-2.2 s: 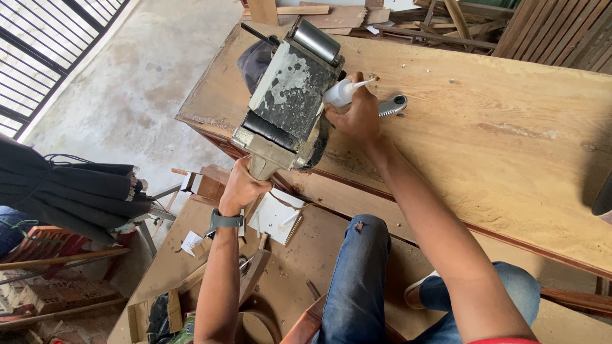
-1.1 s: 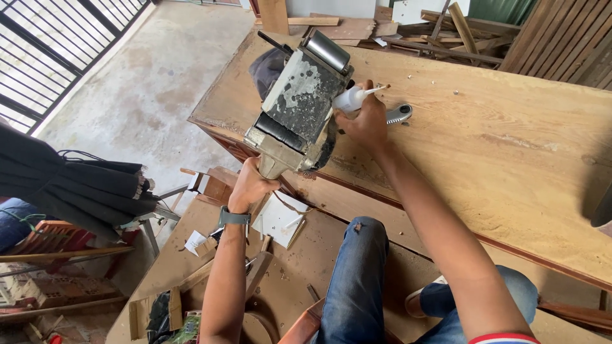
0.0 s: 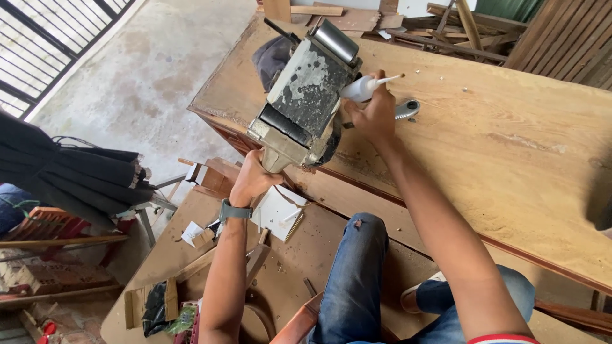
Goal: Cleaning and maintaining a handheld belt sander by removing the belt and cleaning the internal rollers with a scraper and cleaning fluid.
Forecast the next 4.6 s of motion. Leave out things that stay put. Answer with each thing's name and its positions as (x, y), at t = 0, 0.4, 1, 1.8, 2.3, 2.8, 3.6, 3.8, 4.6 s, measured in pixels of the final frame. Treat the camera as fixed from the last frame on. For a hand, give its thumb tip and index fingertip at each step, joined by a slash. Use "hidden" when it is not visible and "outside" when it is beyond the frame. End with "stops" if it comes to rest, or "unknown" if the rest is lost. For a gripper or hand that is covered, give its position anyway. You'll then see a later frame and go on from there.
grey handheld belt sander: (303, 95) (303, 96) (306, 99) (310, 97) (309, 90) (316, 94) (310, 90) stops
small white squeeze bottle: (361, 89) (452, 116) (469, 126) stops
silver utility knife: (401, 110) (401, 110) (401, 110) (400, 123) (403, 128) (403, 128) (382, 106) (366, 112) (356, 96)
left hand: (280, 177)/(270, 172) (278, 178)/(271, 174) (307, 187)/(294, 184) (311, 179)/(301, 176) (331, 165)/(312, 161) (339, 176)/(323, 169) (312, 175)/(307, 171) (312, 176)/(307, 172) (311, 178)/(301, 174)
right hand: (343, 102)/(366, 77) (435, 128)/(459, 112) (460, 127)/(509, 111) (390, 134)/(399, 114) (567, 262)/(587, 248) (442, 207)/(452, 186) (378, 115)/(384, 102) (367, 116)/(364, 106) (355, 101)/(355, 96)

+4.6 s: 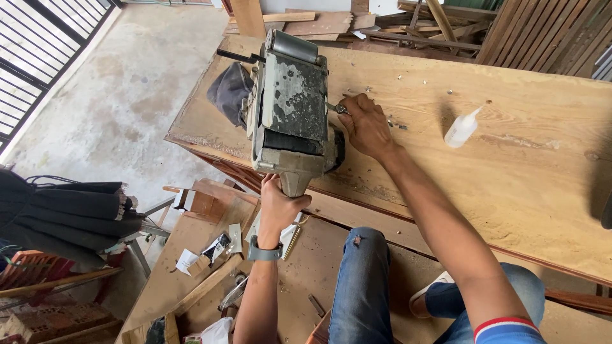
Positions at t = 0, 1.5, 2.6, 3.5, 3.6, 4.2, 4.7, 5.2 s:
silver utility knife: (342, 110) (340, 105) (338, 101) (345, 106) (343, 104) (330, 98) (376, 136) (360, 107)
right hand: (341, 114)/(341, 109) (338, 110)/(338, 103) (336, 103)/(331, 96) (343, 83)/(337, 102) (340, 79)/(336, 100) (333, 84)/(335, 108) (341, 107)/(347, 129) (349, 108)/(347, 99)

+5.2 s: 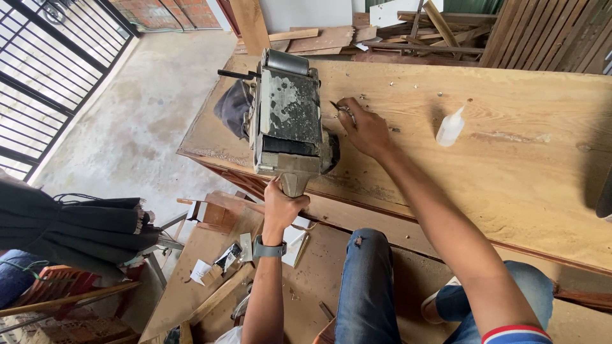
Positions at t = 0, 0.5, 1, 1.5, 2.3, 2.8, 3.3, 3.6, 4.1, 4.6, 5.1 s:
silver utility knife: (349, 114) (321, 92) (340, 99) (330, 127) (329, 113) hidden hidden hidden hidden hidden hidden
right hand: (339, 115)/(337, 107) (319, 103)/(325, 108) (334, 116)/(341, 115) (335, 126)/(323, 116) (335, 103)/(333, 115) (331, 120)/(331, 131) (328, 109)/(336, 123) (330, 117)/(341, 132) (332, 115)/(341, 131) (331, 119)/(338, 132) (332, 123)/(340, 135)

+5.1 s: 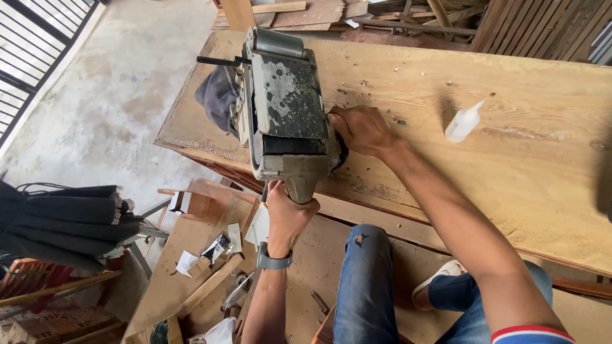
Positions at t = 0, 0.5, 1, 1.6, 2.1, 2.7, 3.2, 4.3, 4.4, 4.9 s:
silver utility knife: hidden hidden (367, 100) (341, 118) (331, 121) (324, 124) (329, 124) (354, 85) (337, 84) (333, 82)
left hand: (309, 205)/(299, 205) (313, 202)/(303, 199) (318, 196)/(307, 194) (314, 197)/(305, 197) (316, 197)/(308, 194) (317, 195)/(309, 193) (318, 192)/(309, 192) (313, 198)/(303, 197) stops
right hand: (333, 115)/(341, 128) (335, 103)/(345, 129) (348, 88)/(350, 90) (346, 133)/(341, 110) (325, 137)/(326, 118) (324, 144)/(326, 120) (330, 148)/(331, 124) (339, 122)/(338, 97) (323, 124)/(321, 99) (324, 114)/(316, 96)

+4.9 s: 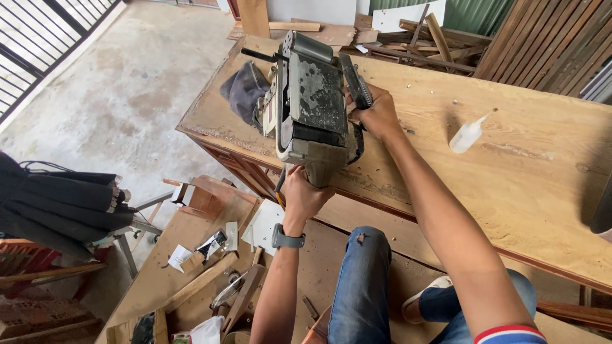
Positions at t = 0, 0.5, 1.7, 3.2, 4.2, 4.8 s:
silver utility knife: (358, 87) (371, 117) (363, 125) (358, 118) (356, 117) (360, 106)
right hand: (345, 115)/(341, 98) (375, 130)/(365, 112) (365, 129)/(358, 116) (354, 117)/(358, 121) (355, 116)/(356, 122) (353, 102)/(359, 111)

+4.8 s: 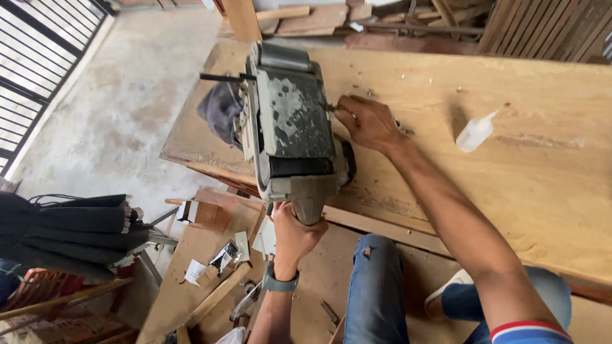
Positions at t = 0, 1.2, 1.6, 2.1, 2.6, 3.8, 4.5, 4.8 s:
silver utility knife: (344, 112) (332, 107) (356, 131) (347, 122) (330, 111) (331, 110) (332, 113) (351, 137)
left hand: (317, 222)/(307, 225) (316, 218)/(301, 226) (321, 203)/(306, 205) (309, 211)/(306, 211) (309, 212)/(306, 212) (305, 214)/(303, 215) stops
right hand: (335, 110)/(344, 117) (342, 105)/(345, 121) (345, 99)/(342, 122) (335, 100)/(333, 115) (330, 97)/(339, 122) (333, 96)/(336, 120) (331, 95)/(339, 122) (331, 104)/(338, 130)

